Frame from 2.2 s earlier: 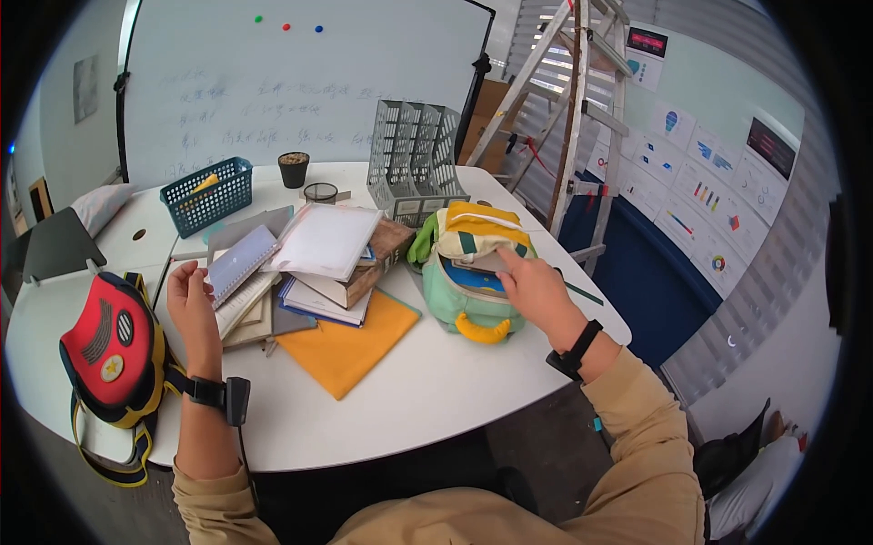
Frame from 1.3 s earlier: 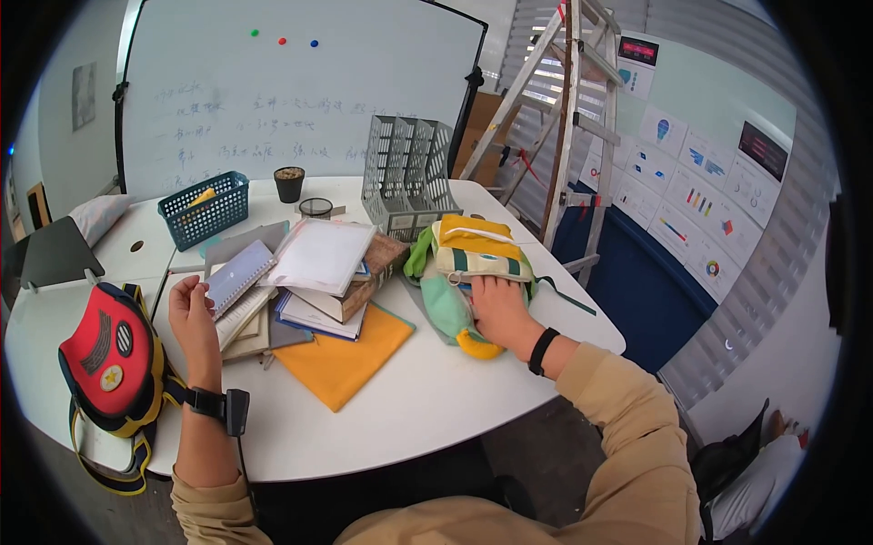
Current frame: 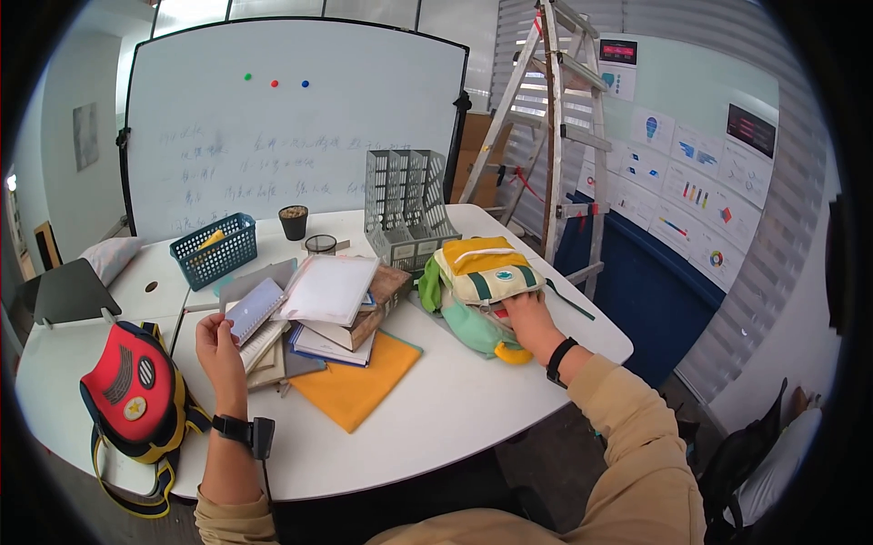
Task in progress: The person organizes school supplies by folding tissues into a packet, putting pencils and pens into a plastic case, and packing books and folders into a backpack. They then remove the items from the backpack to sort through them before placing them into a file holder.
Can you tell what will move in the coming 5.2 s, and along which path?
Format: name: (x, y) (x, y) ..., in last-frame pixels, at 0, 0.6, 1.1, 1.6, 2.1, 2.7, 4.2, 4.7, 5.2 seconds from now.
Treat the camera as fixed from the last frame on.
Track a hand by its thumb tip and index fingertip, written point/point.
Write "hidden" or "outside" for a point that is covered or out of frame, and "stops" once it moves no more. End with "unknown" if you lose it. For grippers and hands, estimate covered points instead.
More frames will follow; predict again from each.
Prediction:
green and yellow backpack: (480, 290) (486, 291) (486, 289) (481, 285) (476, 281) (483, 284) (444, 294) (464, 296) (469, 297)
thick flower-cover book with yellow spine: hidden hidden hidden (488, 306) (472, 303) (500, 312) (518, 300) (505, 319) (510, 332)
thick pink, white and black book: hidden (494, 321) (490, 322) (484, 321) (474, 329) (504, 349) (522, 343) (515, 360) (524, 376)
left hand: (222, 322)/(223, 318) (485, 377)/(508, 343) (481, 373)/(485, 341) (488, 382)/(493, 355) (482, 375)/(486, 352) (477, 369)/(480, 350) (457, 356)/(429, 297) (461, 362)/(430, 303) (468, 359)/(449, 310)
right hand: (512, 315)/(504, 289) (508, 338)/(498, 300) (512, 336)/(515, 298) (505, 333)/(512, 291) (491, 333)/(503, 283) (520, 354)/(531, 289) (574, 357)/(561, 287) (557, 370)/(540, 305) (567, 400)/(553, 321)

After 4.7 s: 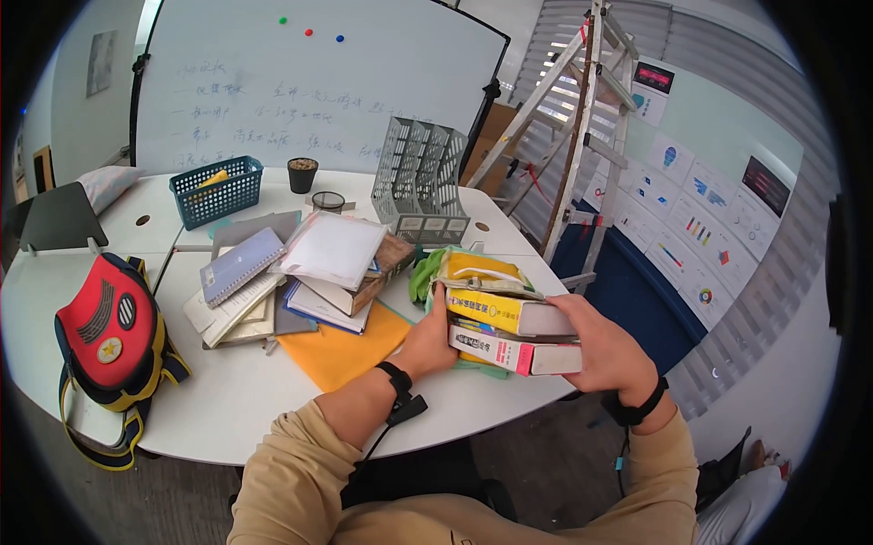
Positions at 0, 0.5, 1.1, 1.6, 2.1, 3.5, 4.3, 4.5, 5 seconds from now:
green and yellow backpack: (471, 279) (477, 282) (434, 287) (460, 291) (453, 287) (455, 280) (449, 288) (447, 287) (442, 291)
thick flower-cover book with yellow spine: (509, 309) (518, 323) (518, 271) (302, 220) (187, 284) stops
thick pink, white and black book: (514, 352) (522, 368) (530, 349) (513, 337) (512, 331) (526, 318) (498, 314) (496, 314) (483, 316)
thin purple book: hidden hidden (511, 327) hidden hidden (480, 297) (237, 190) (235, 201) (213, 220)
thin blue and yellow book: (477, 326) (484, 325) (491, 324) hidden hidden (482, 291) (273, 248) (230, 238) (290, 238)
left hand: (456, 344)/(435, 280) (465, 343)/(454, 291) (463, 342)/(447, 294) (460, 340)/(451, 302) (484, 351)/(462, 310) (483, 344)/(457, 312) (480, 333)/(452, 314) stops
right hand: (558, 369)/(553, 302) (562, 400)/(563, 321) (584, 289)/(596, 247) (345, 232)/(312, 188) (343, 222)/(342, 197) (548, 284)/(542, 275) (295, 158)/(301, 146) (293, 141)/(293, 126) (268, 197)/(274, 190)

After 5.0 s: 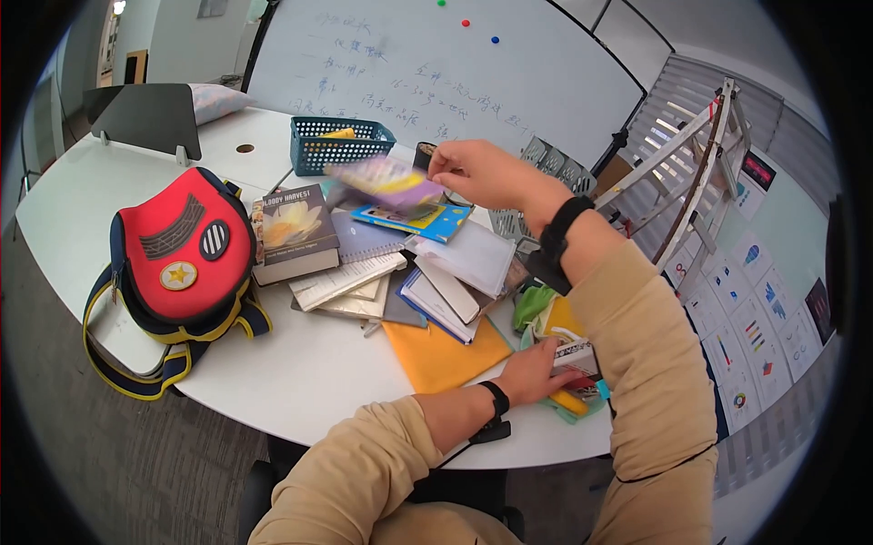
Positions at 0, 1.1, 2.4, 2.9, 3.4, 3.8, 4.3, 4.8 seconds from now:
green and yellow backpack: (557, 327) (576, 348) (572, 347) (574, 347) (568, 340) (580, 343) (573, 341) (571, 341)
thick pink, white and black book: (576, 360) (564, 209) (411, 218) stops
thin purple book: (386, 184) (351, 191) stops
left hand: (577, 375)/(553, 349) (552, 373)/(559, 348) (540, 376)/(568, 352) (539, 378)/(565, 362) (540, 378)/(563, 359) (541, 379)/(558, 370) stops
right hand: (435, 179)/(439, 173) (643, 259)/(651, 217) (599, 370)/(600, 365) (606, 358)/(609, 365) (576, 336)/(579, 339) (539, 328)/(543, 327) (583, 355)/(576, 350) (578, 346)/(586, 327)

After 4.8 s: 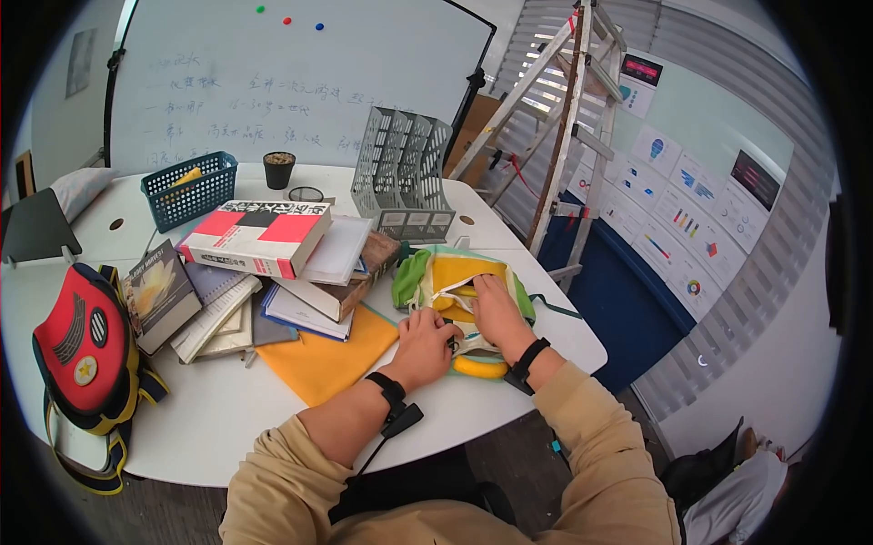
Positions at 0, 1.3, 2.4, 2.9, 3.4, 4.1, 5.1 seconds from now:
green and yellow backpack: (461, 300) (474, 296) (471, 297) (474, 298) (475, 302) (512, 290) (516, 294)
yellow highlighter and black pen: hidden (298, 357) (259, 308) stops
left hand: (441, 348)/(459, 337) (448, 334)/(441, 330) (458, 345)/(453, 337) (452, 352)/(457, 336) (439, 338)/(450, 332) (436, 335)/(449, 333) (426, 326)/(437, 325)
right hand: (473, 301)/(475, 279) (283, 365)/(294, 377) (252, 318)/(262, 327) (301, 351)/(301, 346) (458, 384)/(467, 335) (529, 337)/(525, 318) (432, 251)/(404, 269)

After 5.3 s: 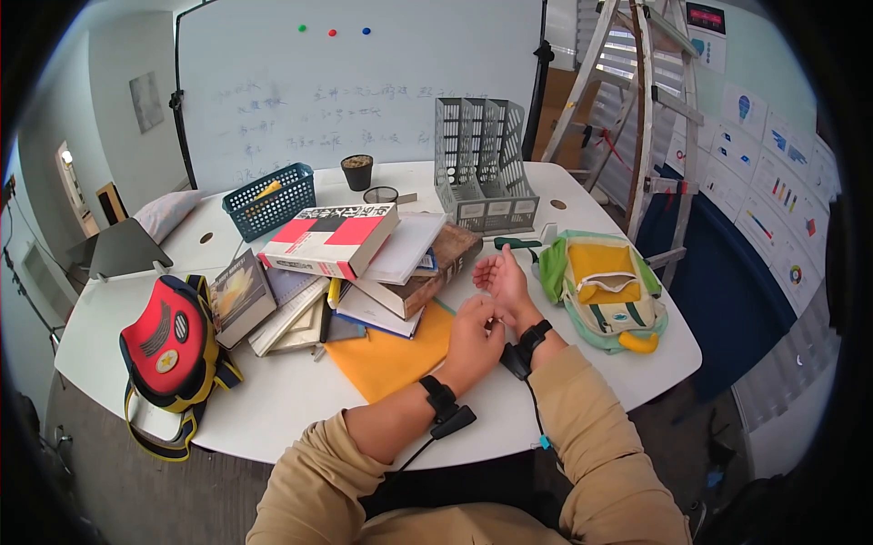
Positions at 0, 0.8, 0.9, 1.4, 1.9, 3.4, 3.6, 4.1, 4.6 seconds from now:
red backpack: (168, 342) (163, 342) (161, 345) (143, 358) stops
left hand: (494, 323)/(506, 322) (218, 340)/(208, 316) (212, 350)/(198, 325) (229, 312)/(215, 293) (303, 272)/(304, 307) (281, 285)/(285, 315) stops
right hand: (507, 243)/(478, 264) (507, 244)/(479, 266) (507, 244)/(480, 266) (503, 245)/(478, 267) (490, 248)/(471, 273) stops

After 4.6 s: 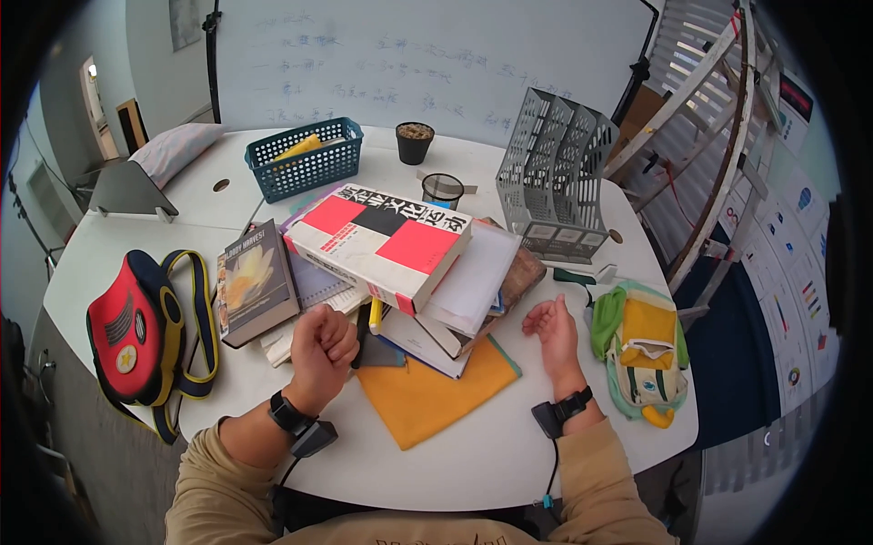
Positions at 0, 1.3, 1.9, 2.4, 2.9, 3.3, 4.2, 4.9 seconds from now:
thick pink, white and black book: (379, 243) (379, 243) (373, 252) (381, 238) (398, 245) (455, 290) (505, 283) (540, 268)
left hand: (322, 304)/(322, 338) (350, 305)/(354, 265) (349, 305)/(347, 281) (341, 314)/(316, 268) (348, 325)/(323, 268) (389, 361)/(377, 298) (418, 382)/(420, 341) (411, 373)/(414, 344)
right hand: (564, 294)/(532, 315) (562, 295)/(532, 316) (562, 293)/(532, 315) (564, 294)/(532, 314) (585, 300)/(545, 324) (539, 352)/(490, 351) (537, 336)/(525, 325) (579, 314)/(558, 295)

